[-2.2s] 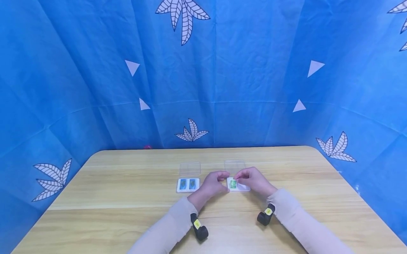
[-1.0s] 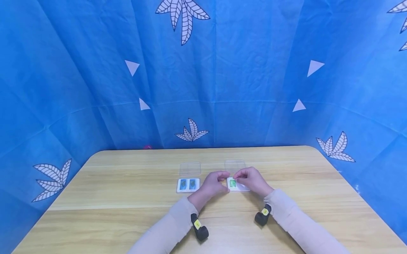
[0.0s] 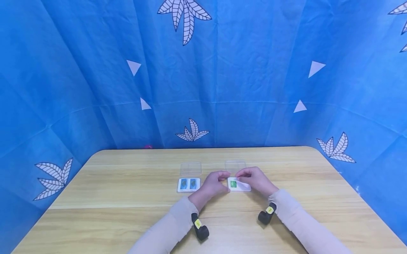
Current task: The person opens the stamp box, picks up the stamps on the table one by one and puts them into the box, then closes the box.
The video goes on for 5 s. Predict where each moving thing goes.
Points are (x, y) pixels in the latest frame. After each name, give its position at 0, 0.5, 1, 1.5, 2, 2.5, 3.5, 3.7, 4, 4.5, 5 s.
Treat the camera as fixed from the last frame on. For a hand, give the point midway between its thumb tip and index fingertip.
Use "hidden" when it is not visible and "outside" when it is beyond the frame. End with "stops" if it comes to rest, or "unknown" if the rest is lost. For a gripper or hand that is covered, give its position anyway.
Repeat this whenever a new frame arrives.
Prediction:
green stamp: hidden (294, 223) (294, 223) (294, 223) (293, 222) (293, 222) (293, 224) (292, 224) (292, 224) (290, 222) (281, 215)
right hand: (235, 179) (250, 181) (273, 192) (286, 213) (293, 220) (293, 220) (292, 223) (292, 223) (291, 223) (288, 219) (281, 211)

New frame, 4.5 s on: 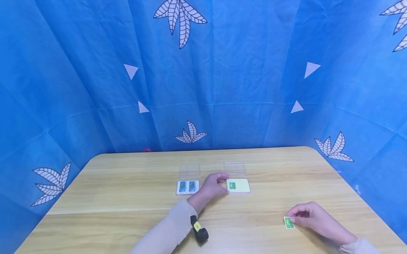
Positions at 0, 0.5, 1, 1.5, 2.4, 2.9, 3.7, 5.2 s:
green stamp: (289, 222) (280, 215) (272, 207) (265, 200) (255, 189) (251, 186) (245, 184) (244, 186)
right hand: (287, 220) (280, 212) (272, 204) (266, 197) (256, 187) (251, 184) (245, 180) (244, 180)

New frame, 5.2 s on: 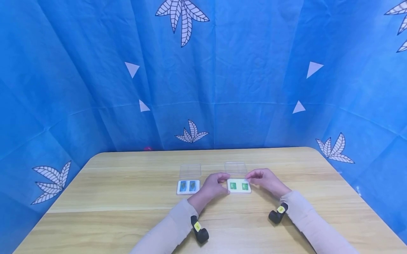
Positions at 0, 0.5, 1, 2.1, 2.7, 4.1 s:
clear plastic lid: (235, 169) (235, 169) (235, 169) (234, 168) (235, 168) (244, 171)
right hand: (245, 180) (245, 173) (240, 167) (235, 168) (236, 168) (247, 168)

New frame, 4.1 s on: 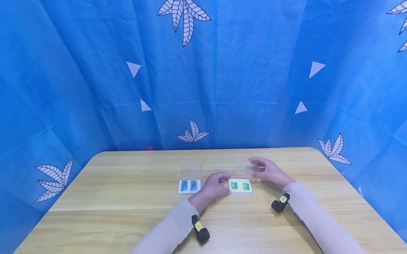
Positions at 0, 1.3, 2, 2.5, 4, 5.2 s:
clear plastic lid: (245, 170) (248, 181) (241, 184) stops
right hand: (248, 167) (250, 180) (244, 183) stops

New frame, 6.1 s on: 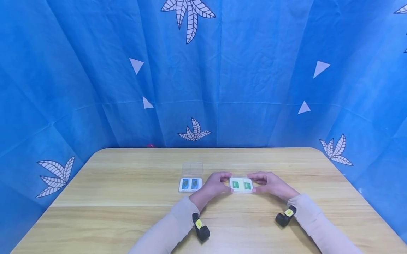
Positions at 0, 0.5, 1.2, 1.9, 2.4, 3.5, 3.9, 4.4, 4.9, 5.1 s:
left hand: (230, 184) (231, 184) (231, 184) (227, 179) (213, 174) (180, 178) (177, 182) stops
right hand: (248, 184) (248, 184) (249, 184) (246, 178) (232, 174) (200, 169) (197, 167) stops

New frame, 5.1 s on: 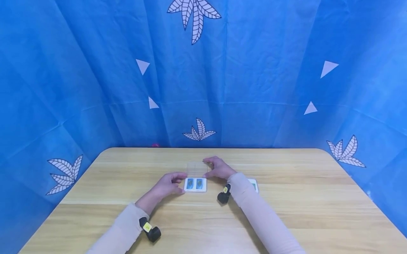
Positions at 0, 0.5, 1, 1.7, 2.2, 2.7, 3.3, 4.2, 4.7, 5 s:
clear plastic lid: (197, 169) (198, 169) (199, 169) (198, 172) (197, 174) (196, 183) stops
right hand: (200, 169) (201, 170) (203, 168) (202, 171) (202, 175) (200, 183) stops

